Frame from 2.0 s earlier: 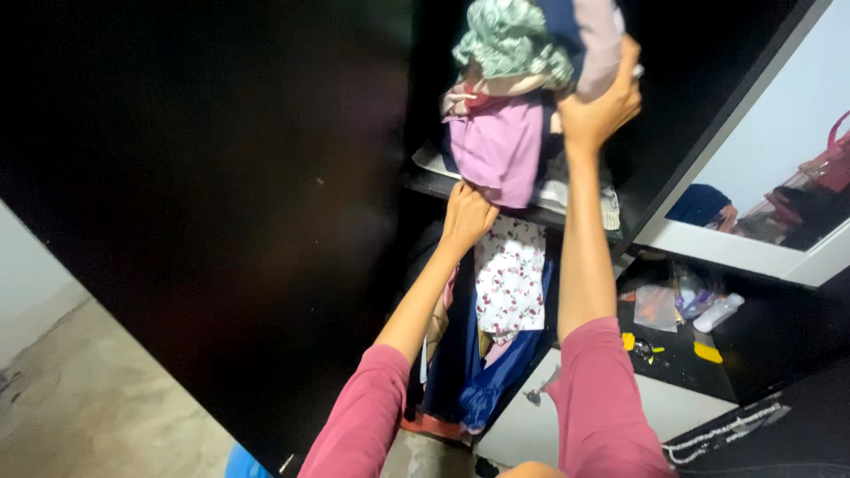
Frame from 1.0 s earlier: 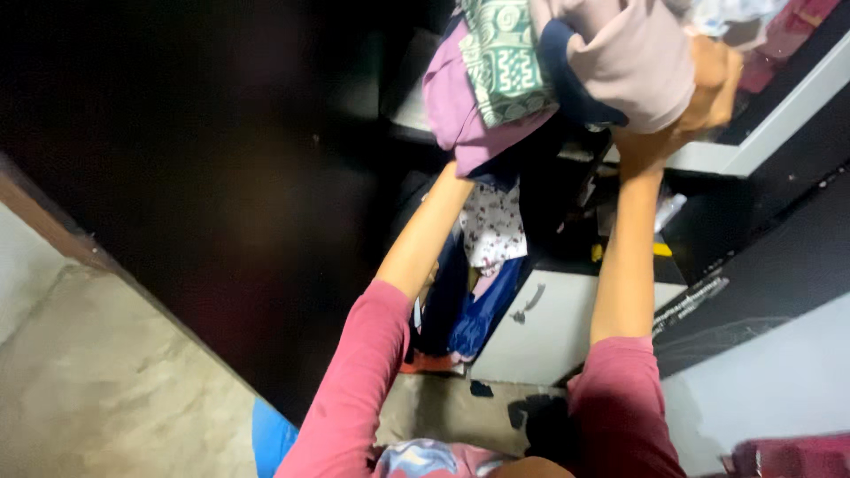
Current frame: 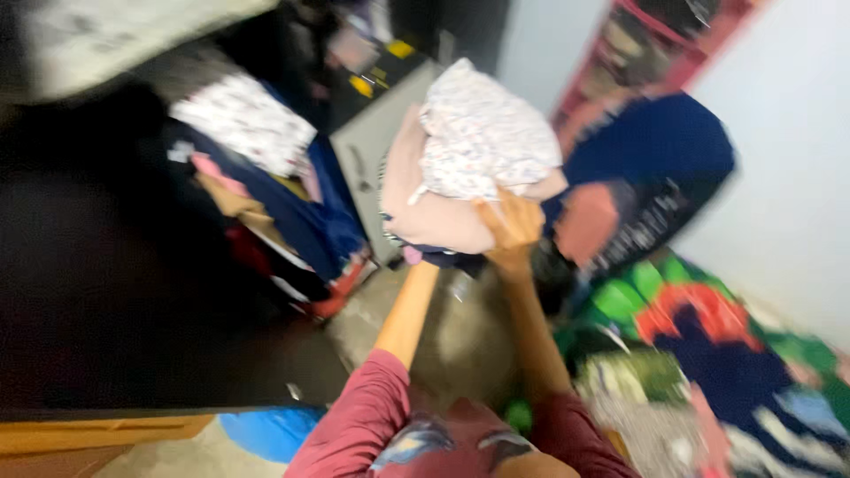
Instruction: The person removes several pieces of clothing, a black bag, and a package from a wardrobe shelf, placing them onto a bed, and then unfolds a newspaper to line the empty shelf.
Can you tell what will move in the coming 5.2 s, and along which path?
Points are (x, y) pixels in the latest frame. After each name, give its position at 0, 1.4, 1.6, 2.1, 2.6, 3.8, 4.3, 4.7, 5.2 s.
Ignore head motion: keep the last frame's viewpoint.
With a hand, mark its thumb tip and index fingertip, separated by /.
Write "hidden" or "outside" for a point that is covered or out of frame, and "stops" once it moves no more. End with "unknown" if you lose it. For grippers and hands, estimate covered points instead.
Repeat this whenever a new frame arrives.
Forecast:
stack of folded clothes: (467, 166) outside outside outside stops
newspaper sheet: (120, 33) (120, 33) (120, 33) (120, 33) (120, 33) (120, 33) (120, 33) (120, 33) (230, 235)
left hand: (451, 199)/(459, 199) outside outside outside (692, 458)/(698, 475) (308, 268)/(290, 257) (137, 164)/(106, 141) (116, 188)/(121, 178) (291, 329)/(288, 317)
right hand: (477, 216)/(479, 198) outside outside outside (730, 473)/(757, 475) (460, 314)/(444, 308) (409, 268)/(395, 265) (416, 253)/(405, 252) (423, 229)/(412, 229)

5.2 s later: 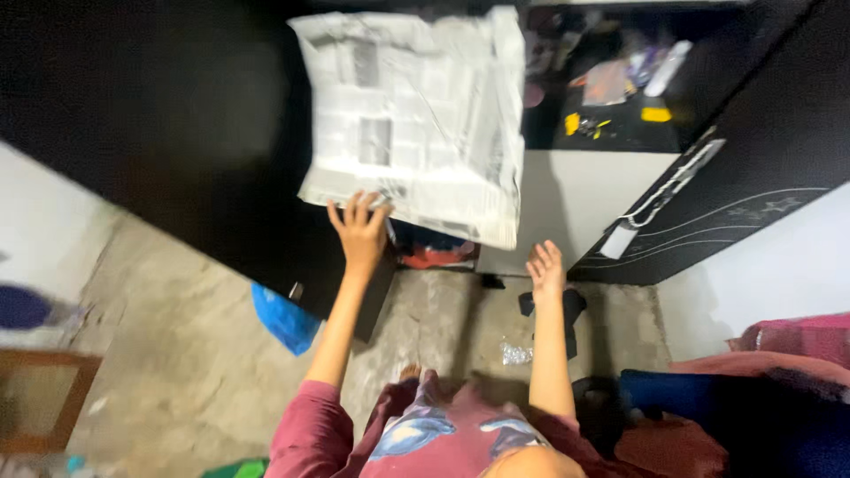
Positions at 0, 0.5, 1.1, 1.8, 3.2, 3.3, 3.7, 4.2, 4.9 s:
newspaper sheet: (414, 122) (445, 288) (380, 321) (307, 299) (330, 339) (330, 337) (339, 338) (368, 331) (449, 274)
left hand: (382, 219)/(387, 209) (399, 301)/(401, 295) (369, 293)/(371, 286) (305, 282)/(313, 275) (292, 298)/(299, 291) (292, 294)/(298, 287) (292, 297)/(296, 291) (337, 327)/(332, 311) (421, 295)/(420, 286)
right hand: (553, 246)/(546, 238) (489, 291)/(485, 288) (464, 322)/(464, 308) (397, 350)/(399, 370) (451, 353)/(444, 347) (454, 352)/(448, 343) (489, 333)/(497, 330) (487, 277)/(496, 274) (533, 250)/(541, 248)

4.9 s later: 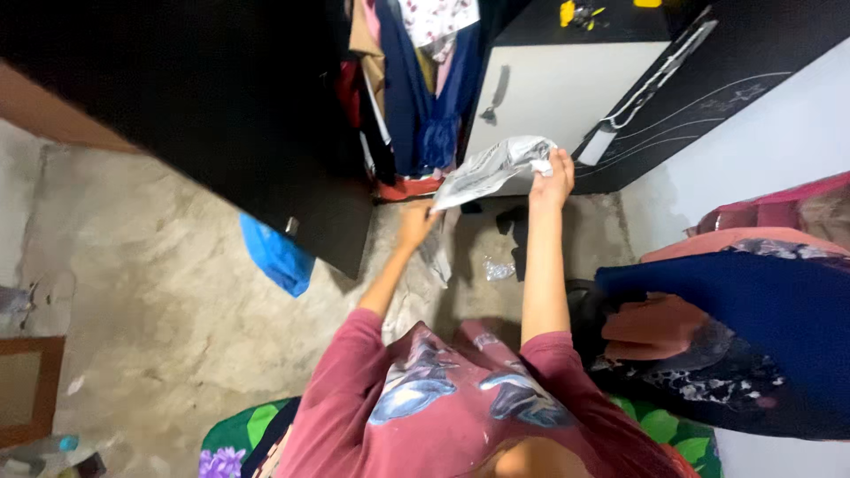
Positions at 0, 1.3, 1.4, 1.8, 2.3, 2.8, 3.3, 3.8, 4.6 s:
newspaper sheet: (481, 179) (508, 187) (514, 189) (502, 221) (587, 183) (621, 212) (662, 197) (637, 208) (533, 180)
left hand: (441, 212)/(438, 204) (448, 206)/(451, 196) (457, 213)/(459, 199) (554, 260)/(559, 245) (490, 186)/(473, 178) (557, 152)/(535, 127) (580, 150)/(552, 143) (545, 128)/(545, 130) (431, 169)/(435, 183)
right hand: (554, 149)/(562, 147) (570, 144)/(579, 138) (584, 142)/(599, 134) (541, 182)/(534, 185) (640, 161)/(629, 160) (690, 179)/(673, 168) (717, 187)/(708, 161) (730, 183)/(714, 164) (639, 121)/(634, 129)

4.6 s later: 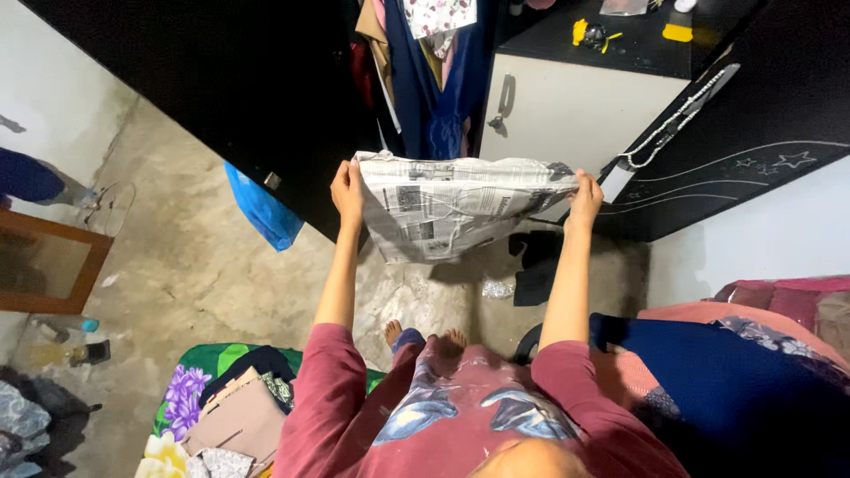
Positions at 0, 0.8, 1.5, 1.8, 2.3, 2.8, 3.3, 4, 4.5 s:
newspaper sheet: (454, 202) (432, 202) (445, 209) (448, 212) (420, 220) (409, 199) (455, 174) (411, 33) outside
left hand: (353, 163)/(357, 179) (348, 185)/(344, 168) (365, 169)/(355, 173) (365, 154)/(361, 157) (409, 149)/(402, 147) (298, 128)/(295, 139) (333, 123)/(330, 128) outside outside
right hand: (580, 171)/(574, 178) (530, 185)/(533, 170) (550, 194)/(555, 192) (540, 206)/(544, 197) (437, 190)/(442, 187) (526, 187)/(525, 189) (588, 114)/(576, 118) outside outside

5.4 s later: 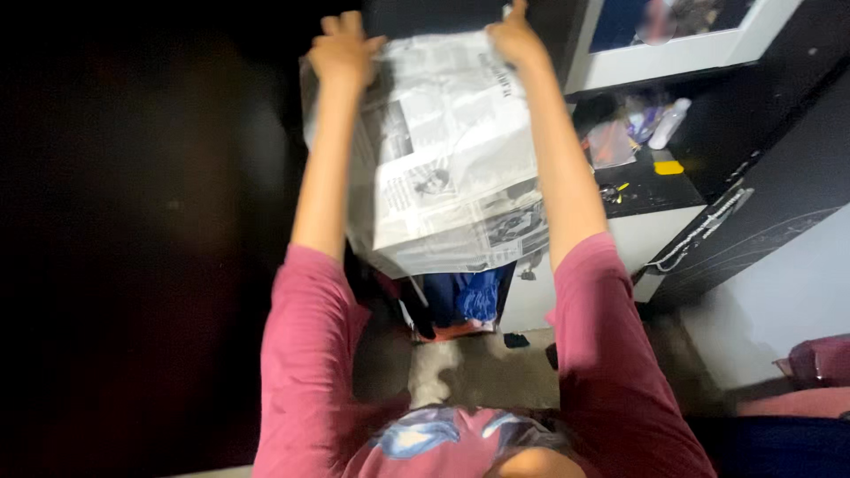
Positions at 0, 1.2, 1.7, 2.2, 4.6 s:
newspaper sheet: (438, 153) (424, 124) (412, 126) (413, 100) (418, 128)
left hand: (387, 40)/(357, 9) (426, 83)/(404, 51) (422, 94)/(403, 61) outside (384, 71)/(342, 49)
right hand: (485, 21)/outside (505, 11)/outside unknown

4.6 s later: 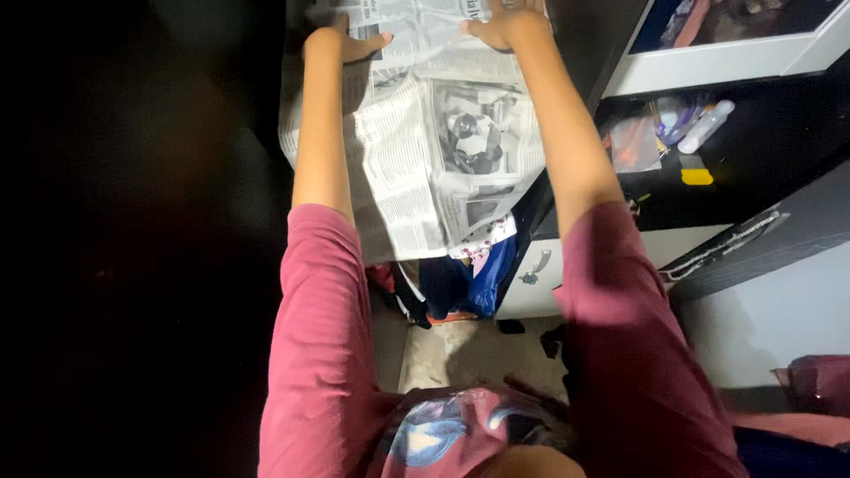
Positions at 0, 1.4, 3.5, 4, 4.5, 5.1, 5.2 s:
newspaper sheet: (422, 113) (410, 100) (406, 53) outside (410, 1) (414, 16) (399, 17)
left hand: (388, 44)/(340, 11) outside (348, 89)/(287, 64) outside (280, 44)/(281, 20) (377, 126)/(359, 46) (352, 105)/(345, 38)
right hand: (463, 25)/outside outside unknown

